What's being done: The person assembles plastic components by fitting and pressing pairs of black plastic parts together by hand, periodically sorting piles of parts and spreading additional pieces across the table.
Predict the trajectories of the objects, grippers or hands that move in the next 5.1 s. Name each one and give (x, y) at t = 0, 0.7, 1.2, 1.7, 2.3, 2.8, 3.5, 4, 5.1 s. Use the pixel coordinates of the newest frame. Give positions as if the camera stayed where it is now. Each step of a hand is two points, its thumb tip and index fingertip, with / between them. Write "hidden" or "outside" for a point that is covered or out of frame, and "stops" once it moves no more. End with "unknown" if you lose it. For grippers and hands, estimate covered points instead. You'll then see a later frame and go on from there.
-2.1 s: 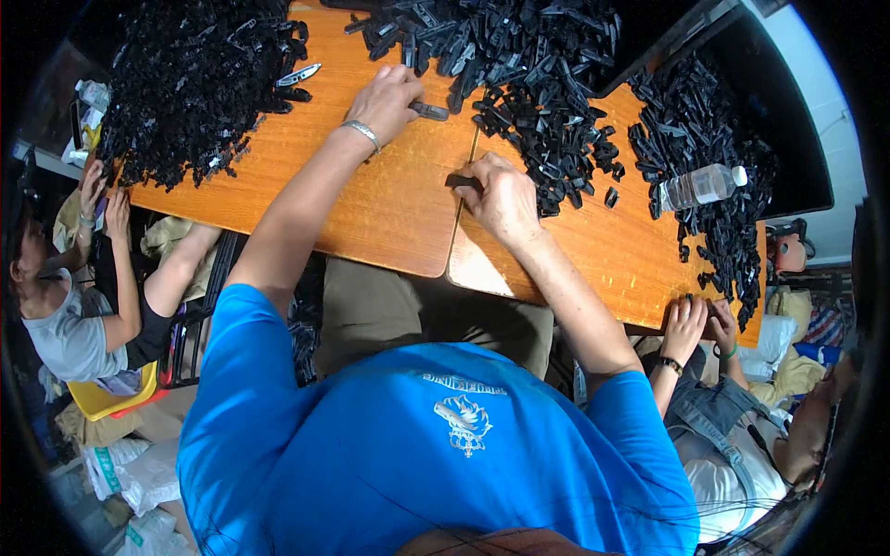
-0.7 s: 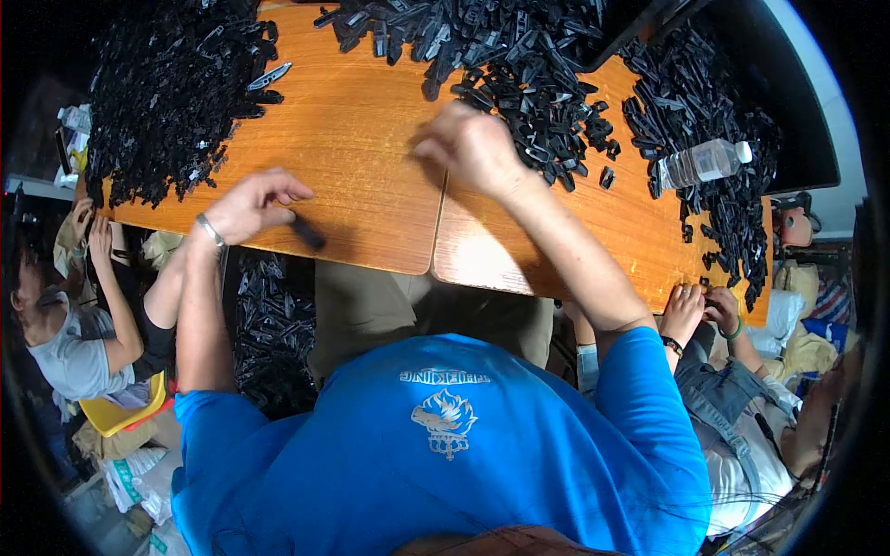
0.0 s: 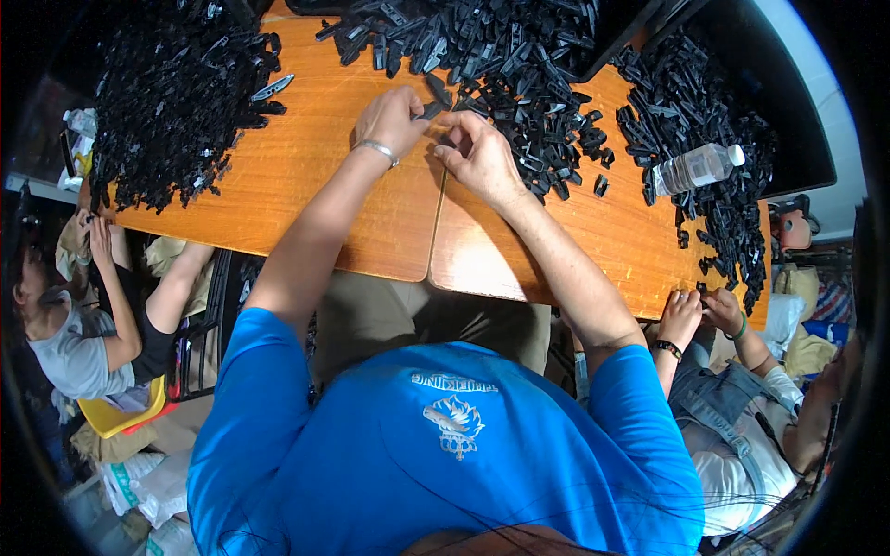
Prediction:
long black plastic clip part: (432, 110) (391, 163) (327, 209) hidden hidden hidden hidden hidden hidden
small black plastic cap: (446, 140) (422, 156) (342, 211) hidden hidden hidden hidden hidden hidden
long black plastic clip part: (439, 89) (439, 89) (439, 89) (433, 98) (406, 146) (388, 154) (390, 154) (285, 274) hidden
small black plastic cap: hidden hidden hidden (466, 104) (437, 160) (418, 148) (417, 147) hidden hidden
left hand: (422, 123)/(411, 114) (390, 171)/(384, 156) (312, 218)/(318, 205) (426, 103)/(435, 82) (400, 156)/(390, 147) (382, 162)/(375, 151) (385, 162)/(376, 151) (281, 240)/(290, 226) (379, 163)/(381, 147)
right hand: (440, 153)/(445, 130) (430, 167)/(430, 148) (402, 173)/(405, 161) (476, 116)/(480, 103) (440, 166)/(441, 152) (429, 160)/(427, 148) (420, 163)/(414, 143) (430, 156)/(422, 141) (459, 165)/(442, 151)

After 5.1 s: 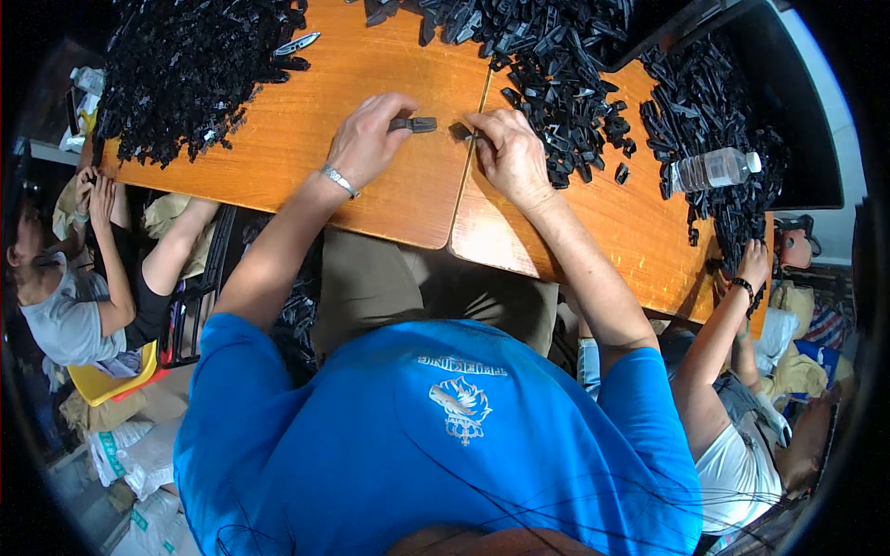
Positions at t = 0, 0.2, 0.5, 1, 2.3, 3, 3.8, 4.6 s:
small black plastic cap: (460, 132) (464, 134) (462, 133) (438, 127) hidden hidden hidden hidden
long black plastic clip part: hidden hidden hidden hidden (418, 37) (390, 107) (341, 168) hidden
small black plastic cap: hidden hidden hidden hidden (461, 108) (419, 102) (357, 169) hidden
left hand: (405, 129)/(410, 112) (393, 133)/(393, 112) (396, 135)/(393, 122) (399, 139)/(397, 126) (423, 51)/(415, 31) (383, 115)/(378, 103) (320, 176)/(324, 162) (452, 37)/(438, 36)
right hand: (487, 139)/(472, 123) (475, 138)/(473, 120) (464, 142)/(468, 129) (442, 138)/(446, 120) (459, 116)/(466, 103) (425, 114)/(425, 99) (447, 146)/(451, 134) (497, 100)/(494, 83)

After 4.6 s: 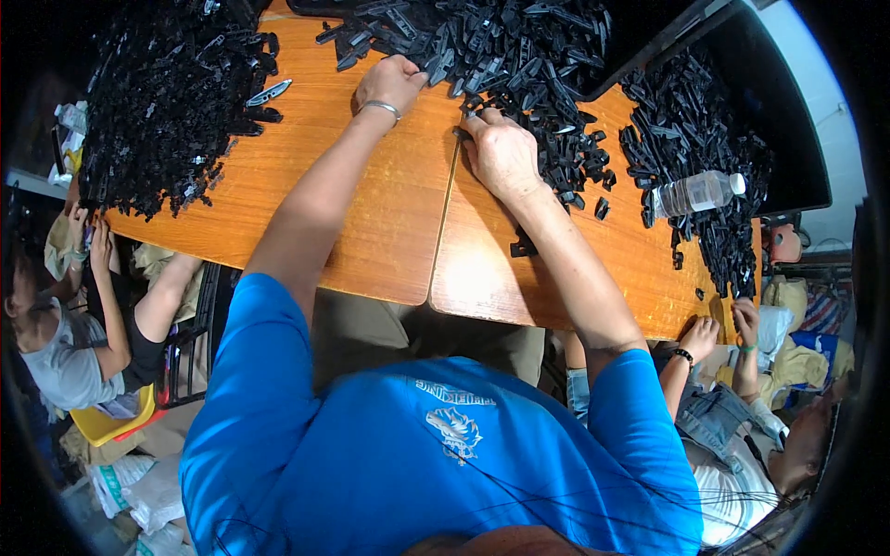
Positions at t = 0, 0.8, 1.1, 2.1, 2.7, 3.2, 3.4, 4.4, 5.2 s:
long black plastic clip part: (421, 75) (388, 181) (377, 203) (378, 198) (358, 220) hidden hidden hidden hidden
small black plastic cap: (466, 132) (437, 198) (427, 210) (407, 197) (372, 219) hidden hidden hidden hidden
long black plastic clip part: hidden hidden hidden hidden hidden hidden (437, 66) (396, 163) (373, 162)
small black plastic cap: hidden hidden hidden hidden hidden hidden (441, 151) (429, 212) (390, 159)
left hand: (424, 77)/(410, 76) (367, 174)/(382, 159) (388, 211)/(395, 192) (368, 205)/(369, 187) (344, 229)/(344, 217) (419, 100)/(413, 83) (436, 78)/(432, 53) (384, 170)/(381, 158) (374, 173)/(366, 166)
right hand: (471, 144)/(467, 126) (429, 182)/(428, 174) (423, 193)/(416, 184) (410, 208)/(414, 193) (388, 216)/(385, 202) (457, 156)/(456, 141) (451, 165)/(451, 157) (438, 221)/(431, 208) (392, 173)/(394, 160)

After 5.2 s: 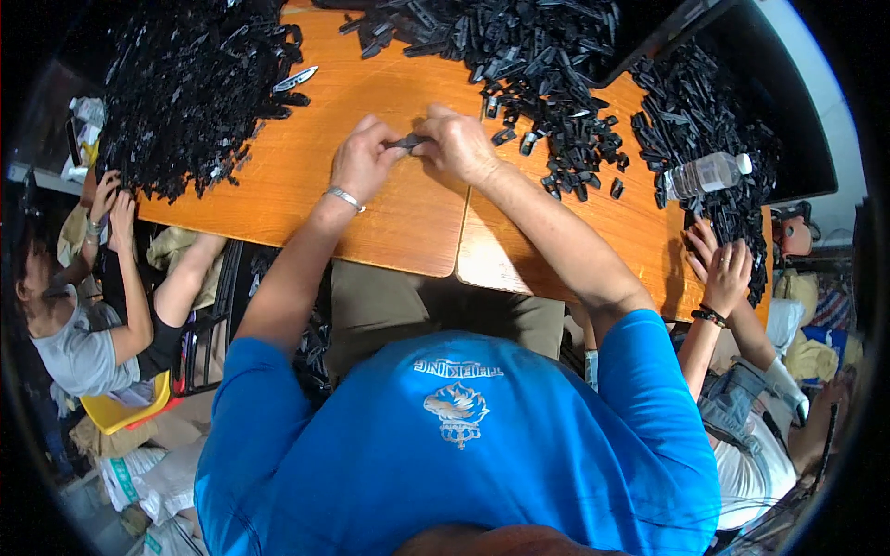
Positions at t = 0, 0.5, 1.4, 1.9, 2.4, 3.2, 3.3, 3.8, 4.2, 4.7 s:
long black plastic clip part: hidden hidden (416, 119) (404, 134) (335, 232) hidden hidden hidden hidden hidden
small black plastic cap: hidden (489, 100) (453, 134) (427, 126) (348, 238) hidden hidden hidden hidden hidden
bunch of long black plastic parts: hidden hidden hidden hidden hidden (412, 5) (400, 10) (406, 23) (409, 33) (407, 83)
left hand: (400, 153)/(392, 147) (384, 103)/(386, 86) (406, 135)/(405, 126) (397, 144)/(393, 132) (321, 217)/(328, 201) outside outside outside outside (395, 28)/(387, 13)
right hand: (418, 154)/(419, 141) (492, 108)/(499, 104) (460, 139)/(460, 132) (430, 137)/(425, 121) (427, 176)/(426, 162) outside outside outside outside (401, 29)/(401, 7)

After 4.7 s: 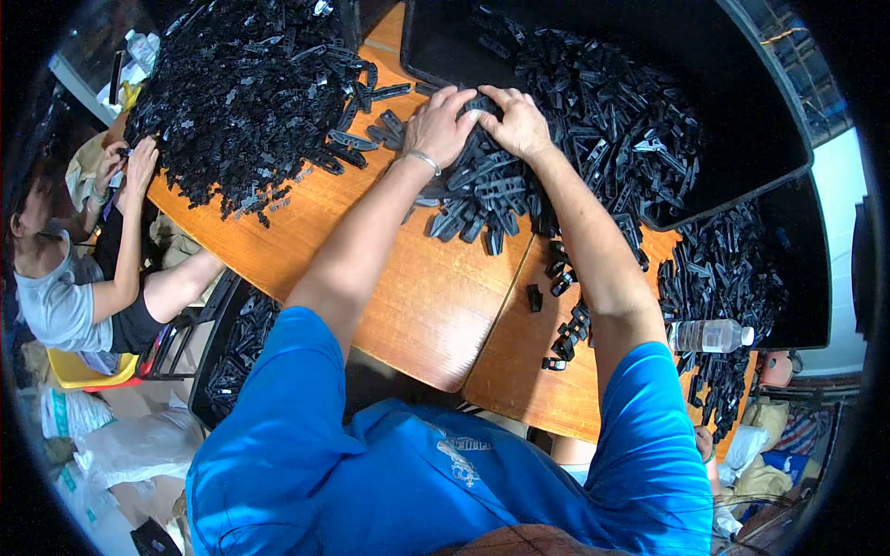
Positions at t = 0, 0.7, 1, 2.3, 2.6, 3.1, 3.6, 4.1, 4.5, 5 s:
bunch of long black plastic parts: (473, 181) (458, 211) (463, 224) (452, 283) stops
heap of long black plastic parts: (612, 125) (612, 125) (612, 125) (612, 125) (612, 125) (604, 139) (576, 151) (538, 156) (514, 174) (514, 174)
left hand: (480, 113)/(476, 92) (445, 105)/(443, 90) (453, 131)/(455, 119) (438, 132)/(435, 122) (456, 112)/(458, 107) (550, 51)/(543, 41) (549, 60)/(550, 53) (526, 63)/(537, 73) (492, 88)/(497, 90) (463, 106)/(468, 90)
right hand: (485, 116)/(491, 89) (457, 114)/(450, 100) (468, 138)/(461, 124) (462, 129)/(463, 130) (523, 133)/(520, 116) (682, 149)/(704, 150) (652, 124)/(657, 128) (592, 103)/(590, 102) (542, 140)/(546, 127) (646, 182)/(659, 178)

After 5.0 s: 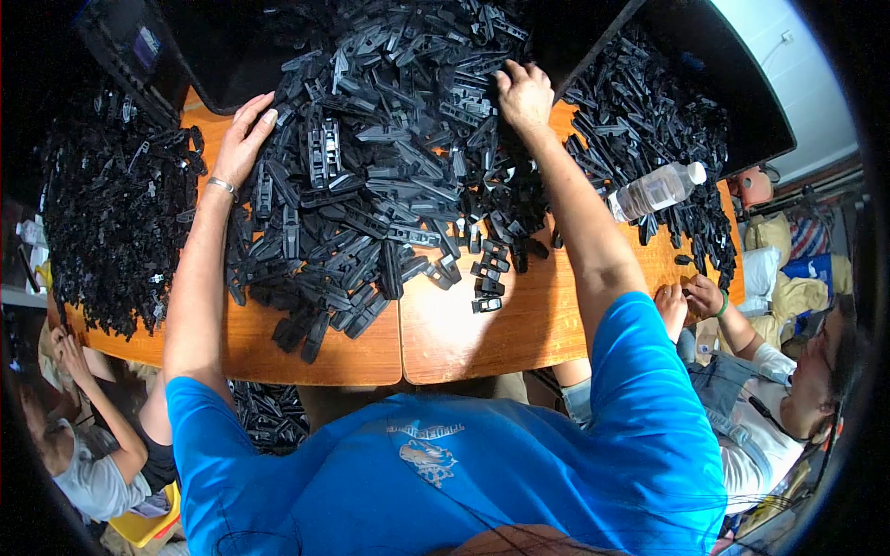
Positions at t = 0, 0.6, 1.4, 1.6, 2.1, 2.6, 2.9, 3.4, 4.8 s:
heap of long black plastic parts: (348, 146) (347, 160) (357, 222) stops
long black plastic clip part: hidden hidden hidden hidden (329, 326) (328, 343) (321, 341) (316, 350) (344, 375)
small black plastic cap: hidden hidden hidden hidden (475, 289) (482, 293) (480, 295) (473, 296) (370, 363)
left hand: (270, 118)/(272, 99) (278, 116)/(276, 92) (307, 277)/(297, 241) (330, 346)/(319, 318) (332, 337)/(323, 317) (332, 355)/(324, 351) (336, 354)/(328, 356) (328, 361)/(321, 364) (341, 381)/(332, 374)
right hand: (495, 71)/(509, 60) (389, 86)/(400, 68) (476, 166)/(476, 154) (490, 270)/(493, 255) (475, 298)/(475, 280) (479, 294)/(478, 282) (483, 296)/(478, 282) (479, 302)/(473, 284) (384, 369)/(369, 357)

